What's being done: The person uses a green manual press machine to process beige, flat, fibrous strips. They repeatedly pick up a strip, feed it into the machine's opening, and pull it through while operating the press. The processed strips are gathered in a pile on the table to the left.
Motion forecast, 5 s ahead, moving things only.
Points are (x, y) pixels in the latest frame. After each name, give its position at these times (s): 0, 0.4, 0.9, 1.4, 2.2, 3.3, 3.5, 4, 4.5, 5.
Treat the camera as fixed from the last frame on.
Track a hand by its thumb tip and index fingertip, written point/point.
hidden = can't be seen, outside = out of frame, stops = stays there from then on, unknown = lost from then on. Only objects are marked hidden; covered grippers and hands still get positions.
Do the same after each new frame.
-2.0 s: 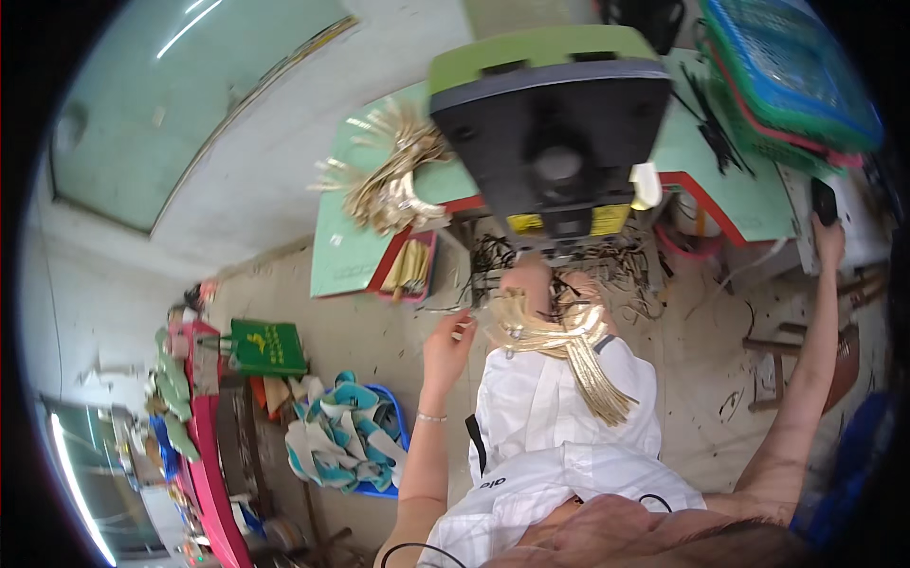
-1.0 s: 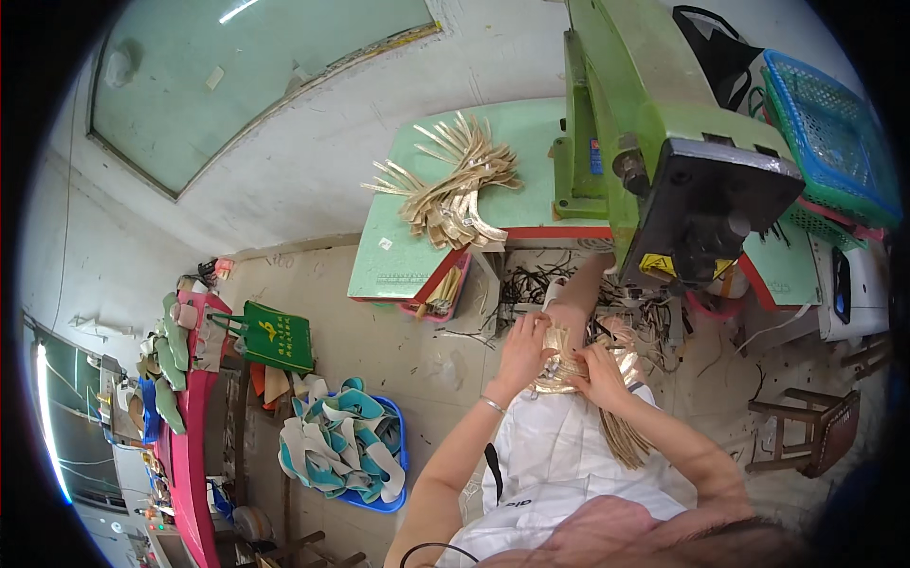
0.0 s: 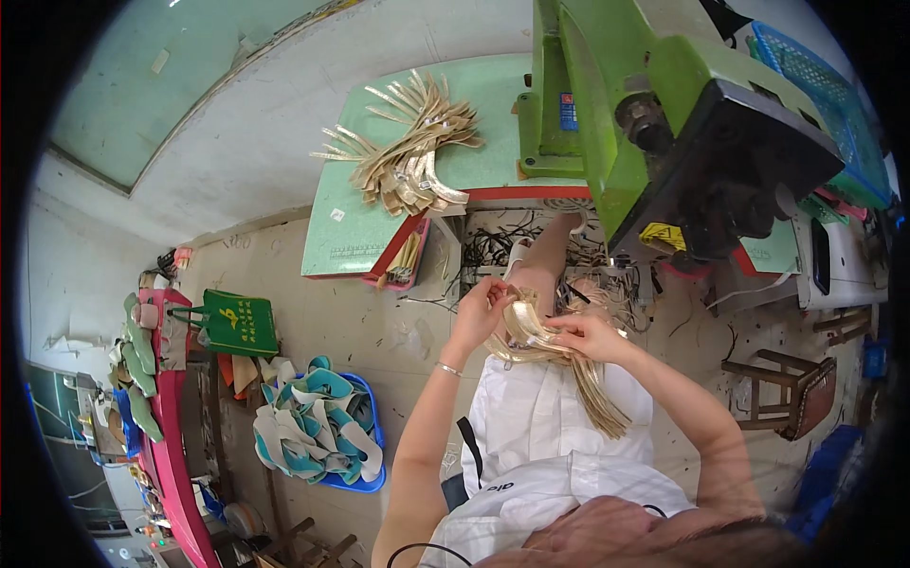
gold-beige strip: (526, 321) (557, 348) (665, 282) (617, 285) (544, 281) (568, 328) (619, 309) (658, 276) (590, 280) (630, 280)
left hand: (508, 299)/(502, 288) (544, 339)/(546, 335) (612, 297)/(619, 298) (551, 276)/(557, 279) (569, 276)/(597, 268) (586, 338)/(587, 342) (604, 315)/(609, 302) (622, 294)/(630, 302) (560, 303)/(572, 311) (608, 285)/(607, 304)
right hand: (556, 342)/(546, 329) (596, 359)/(594, 352) (684, 254)/(689, 226) (669, 249)/(661, 214) (665, 280)/(636, 232) (602, 354)/(582, 320) (651, 330)/(629, 307) (679, 285)/(666, 299) (638, 282)/(636, 285) (661, 293)/(678, 294)

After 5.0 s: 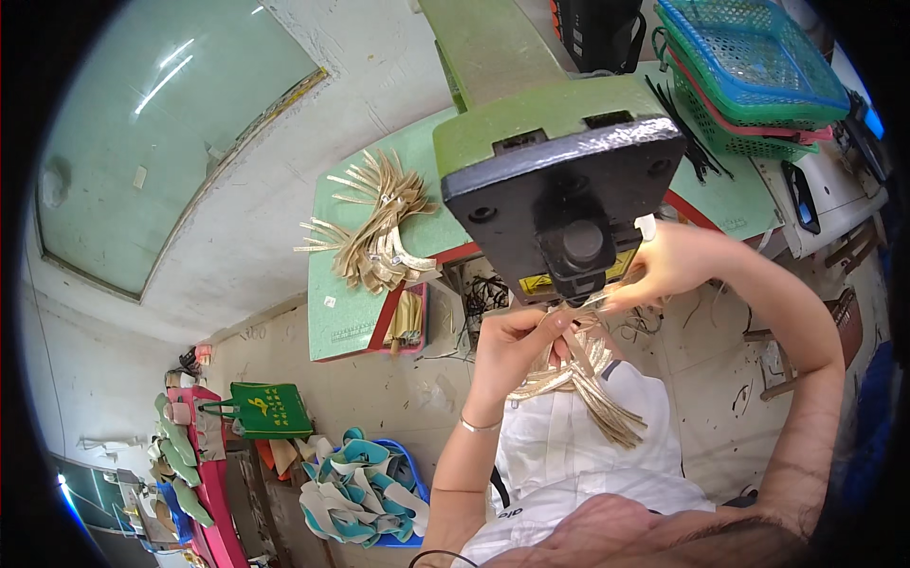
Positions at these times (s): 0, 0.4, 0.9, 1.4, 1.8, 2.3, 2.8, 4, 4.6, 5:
gold-beige strip: (584, 305) (548, 316) (527, 329) (558, 312) (547, 318) (510, 359) (578, 304) (337, 236) hidden hidden
gold-beige strip: hidden hidden hidden hidden hidden hidden hidden hidden (524, 412) (579, 403)
left hand: (563, 316)/(568, 333) (520, 340)/(539, 354) (485, 359)/(509, 375) (543, 326)/(535, 315) (519, 344)/(520, 353) (469, 353)/(468, 354) (560, 322)/(556, 322) (314, 233)/(317, 241) (513, 337)/(514, 316) (553, 386)/(558, 351)
right hand: (617, 309)/(640, 303) (628, 259)/(622, 290) (601, 296)/(622, 317) (572, 305)/(601, 318) (586, 311)/(592, 329) (556, 354)/(540, 350) (606, 294)/(609, 303) (567, 369)/(566, 364) (538, 414)/(538, 405) (604, 403)/(597, 389)

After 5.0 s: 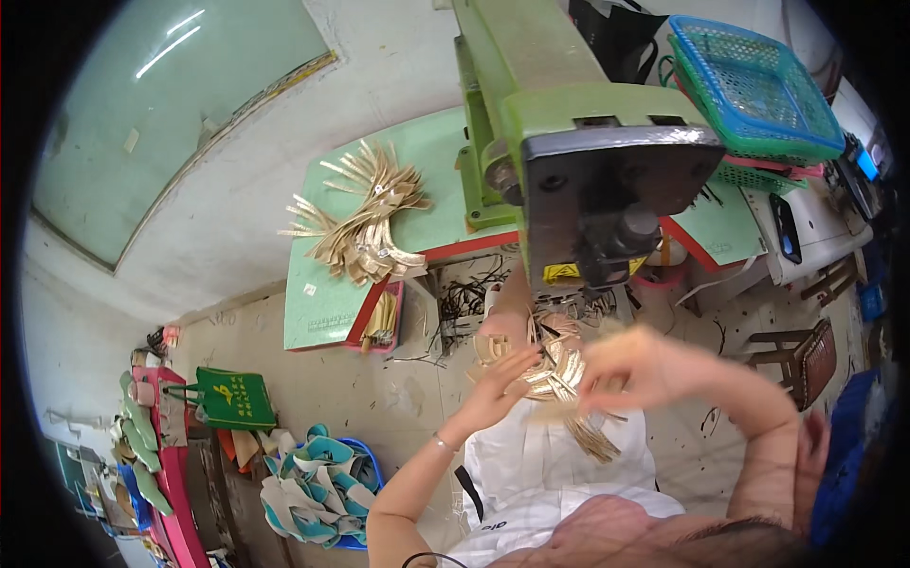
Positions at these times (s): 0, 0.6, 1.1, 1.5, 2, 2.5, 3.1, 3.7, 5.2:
gold-beige strip: (569, 408) (594, 308) (508, 314) (494, 303) (504, 322) (580, 334) (603, 301) (534, 322) (556, 314)
left hand: (536, 391)/(541, 358) (546, 322)/(557, 329) (421, 295)/(434, 300) (577, 345)/(588, 333) (488, 330)/(504, 341) (560, 346)/(567, 336) (571, 323)/(581, 322) (513, 322)/(524, 322) (537, 323)/(533, 320)
right hand: (594, 408)/(587, 395) (620, 285)/(603, 262) (618, 301)/(605, 267) (596, 313)/(573, 276) (579, 324)/(579, 306) (614, 334)/(604, 336) (630, 303)/(629, 318) (569, 311)/(568, 296) (574, 311)/(598, 321)

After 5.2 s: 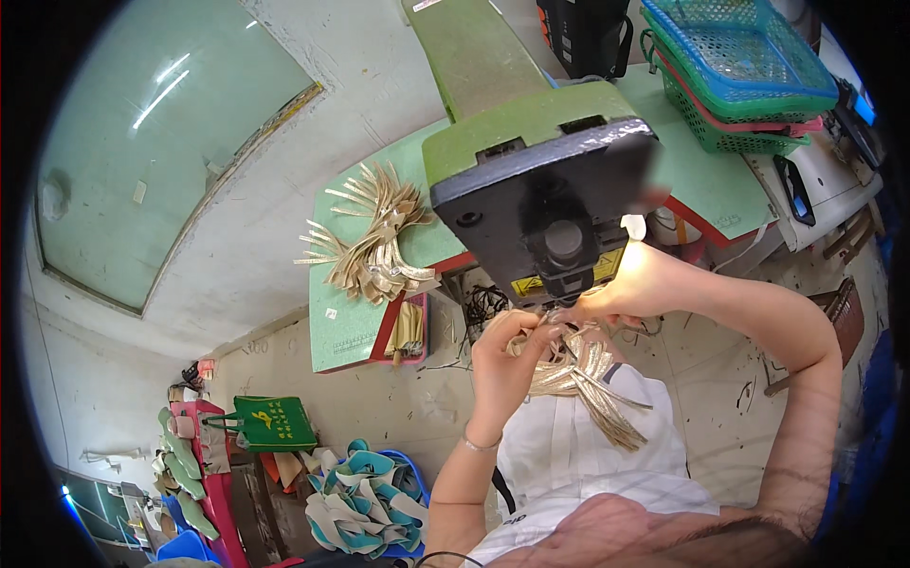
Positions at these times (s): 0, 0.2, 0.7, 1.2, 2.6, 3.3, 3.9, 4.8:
gold-beige strip: (556, 315) (556, 316) (370, 272) (372, 234) hidden hidden hidden hidden
gold-beige strip: hidden hidden hidden (520, 377) (589, 310) (535, 325) (476, 316) (576, 330)
left hand: (540, 325)/(537, 323) (537, 336)/(538, 340) (327, 259)/(342, 271) (375, 225)/(363, 223) (550, 327)/(564, 339) (469, 323)/(483, 321) (592, 312)/(603, 306) (558, 341)/(567, 335)
right hand: (569, 311)/(597, 317) (589, 312)/(614, 322) (564, 367)/(565, 365) (532, 393)/(532, 381) (608, 288)/(610, 267) (603, 284)/(610, 268) (584, 317)/(562, 274) (606, 333)/(594, 325)

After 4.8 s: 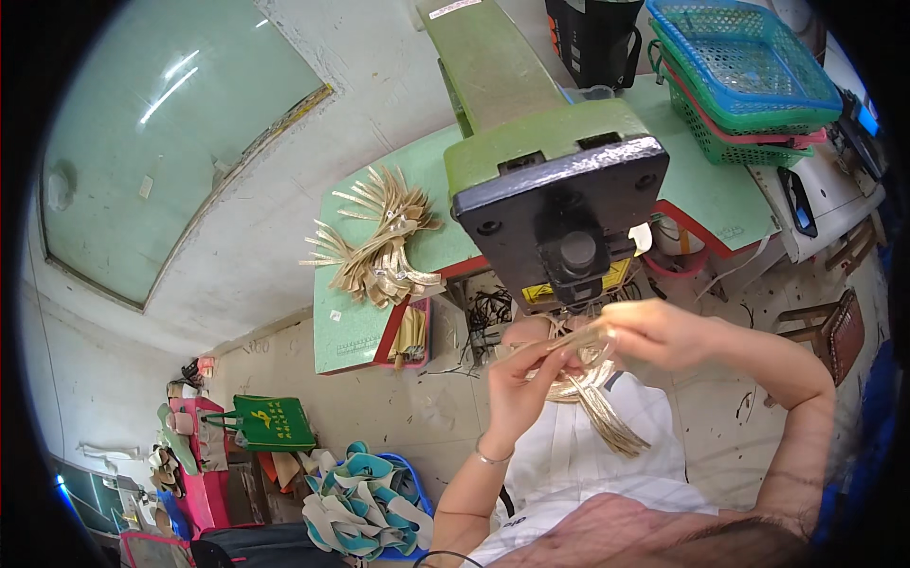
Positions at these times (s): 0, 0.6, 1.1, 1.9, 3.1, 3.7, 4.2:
gold-beige strip: (580, 337) (590, 310) (559, 328) (570, 317) (543, 331) (532, 340) (345, 251)
left hand: (562, 347)/(571, 342) (547, 334)/(565, 344) (538, 351)/(552, 356) (559, 327)/(565, 335) (490, 348)/(497, 342) (501, 365)/(514, 367) (374, 222)/(369, 241)
right hand: (609, 340)/(598, 332) (613, 312)/(615, 330) (598, 313)/(609, 325) (594, 312)/(615, 297) (574, 320)/(588, 322) (571, 330)/(585, 348) (531, 407)/(534, 394)

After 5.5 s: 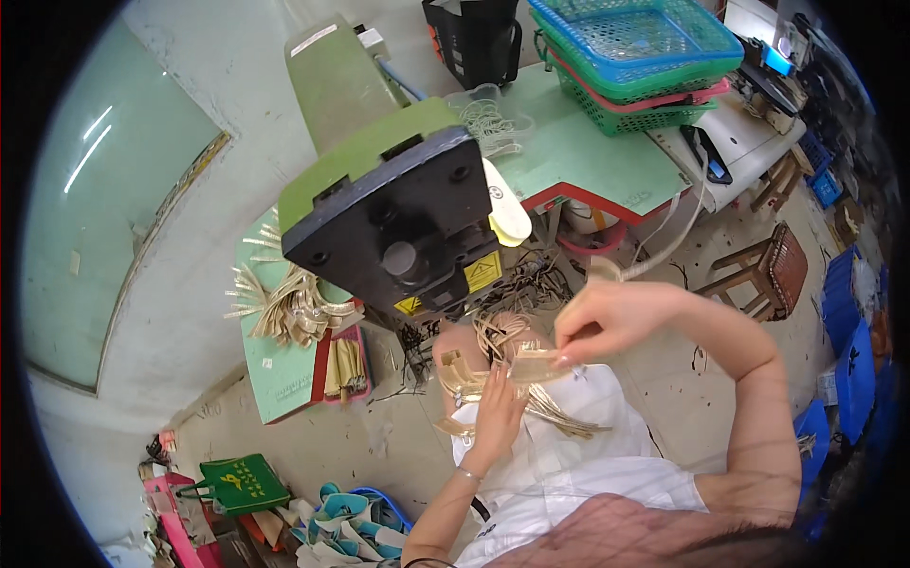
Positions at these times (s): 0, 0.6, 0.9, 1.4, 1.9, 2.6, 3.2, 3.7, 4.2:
gold-beige strip: (537, 365) (509, 322) (515, 308) (498, 314) (431, 343) (396, 327) (483, 353) (511, 297) (461, 331)
left hand: (520, 399)/(513, 377) (494, 342)/(509, 350) (498, 328)/(520, 344) (461, 336)/(488, 351) (362, 336)/(380, 336) (468, 340)/(485, 338) (476, 361)/(485, 356) (481, 322)/(502, 334) (446, 359)/(469, 362)
right hand: (568, 367)/(574, 362) (533, 312)/(534, 294) (535, 299)/(544, 281) (507, 297)/(495, 268) (522, 286)/(525, 262) (497, 310)/(466, 277) (516, 366)/(491, 346) (538, 296)/(550, 317) (499, 315)/(503, 316)

